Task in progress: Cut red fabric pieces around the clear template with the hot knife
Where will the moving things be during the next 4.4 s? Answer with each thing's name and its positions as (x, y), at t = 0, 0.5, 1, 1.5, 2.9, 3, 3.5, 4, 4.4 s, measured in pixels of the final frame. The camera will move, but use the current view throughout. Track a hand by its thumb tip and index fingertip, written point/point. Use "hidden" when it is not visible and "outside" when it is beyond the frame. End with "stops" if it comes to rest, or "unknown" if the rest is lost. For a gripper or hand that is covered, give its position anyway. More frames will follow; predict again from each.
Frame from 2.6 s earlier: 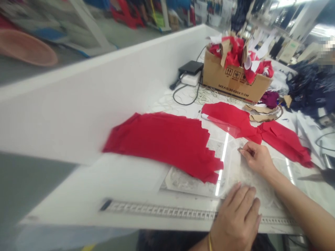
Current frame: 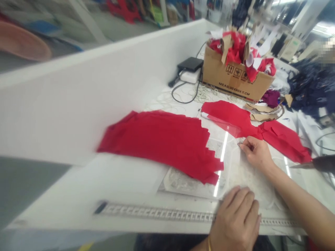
small metal blade: (240, 144) (239, 146) (239, 146) (239, 146) (235, 152) (235, 153) (236, 150) (235, 145) (234, 146)

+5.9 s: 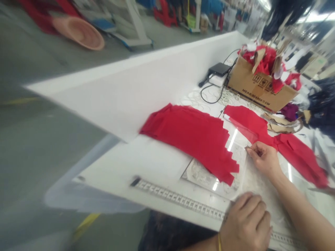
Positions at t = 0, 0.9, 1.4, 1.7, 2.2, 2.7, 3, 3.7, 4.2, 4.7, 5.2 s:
small metal blade: (247, 148) (246, 149) (247, 152) (252, 156) (290, 172) (294, 176) (297, 176) (297, 177) (296, 177) (298, 176) (291, 183)
left hand: (271, 223)/(268, 219) (271, 224)/(268, 219) (273, 226)/(270, 218) (269, 223)/(272, 217) (267, 217)/(272, 214) (271, 218)/(276, 215) stops
right hand: (249, 149)/(253, 155) (248, 150)/(253, 157) (248, 151)/(253, 158) (253, 154)/(258, 162) (289, 175)/(289, 180) (296, 178)/(297, 184) (296, 178)/(297, 184) (297, 179)/(300, 185) (296, 178)/(299, 184) (297, 178)/(300, 185) (293, 183)/(297, 190)

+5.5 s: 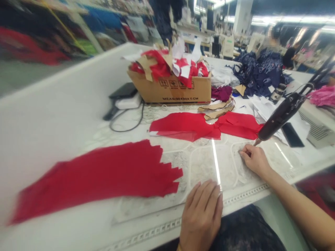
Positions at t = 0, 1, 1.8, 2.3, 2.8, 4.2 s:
small metal blade: (240, 151) (263, 151) (287, 148) hidden hidden (257, 159)
red fabric piece: (109, 174) (109, 174) (109, 174) (109, 174) (109, 174) (209, 165)
left hand: (217, 194)/(222, 188) (218, 194)/(223, 188) (219, 192)/(224, 188) (217, 192)/(222, 187) (217, 179)/(223, 169) (199, 178)/(210, 177)
right hand: (243, 151)/(246, 155) (263, 154)/(266, 159) (286, 148)/(286, 155) unknown

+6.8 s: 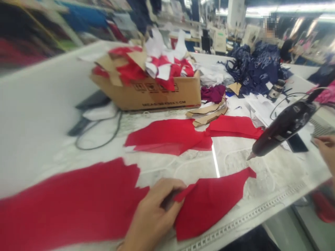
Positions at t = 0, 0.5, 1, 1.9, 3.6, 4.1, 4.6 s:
small metal blade: (314, 139) hidden hidden (235, 141) hidden hidden hidden
left hand: (185, 191)/(185, 191) (183, 191)/(184, 194) (182, 190)/(184, 194) (183, 190)/(186, 193) (186, 192)/(183, 199) (183, 191)/(183, 196) (175, 199)/(179, 198)

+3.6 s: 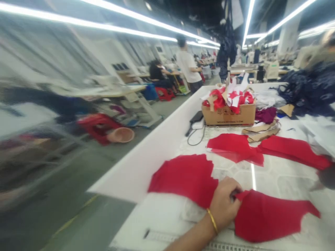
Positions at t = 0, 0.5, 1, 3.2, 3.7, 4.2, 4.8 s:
red fabric piece: (270, 215) (266, 211) (264, 211) (272, 193) (267, 189) (273, 193) (267, 193)
left hand: (243, 192)/(241, 197) (241, 190)/(240, 194) (238, 193)/(240, 194) (254, 229)/(251, 215) (267, 233)/(259, 215) (248, 210)/(247, 210) (231, 159)/(232, 160)

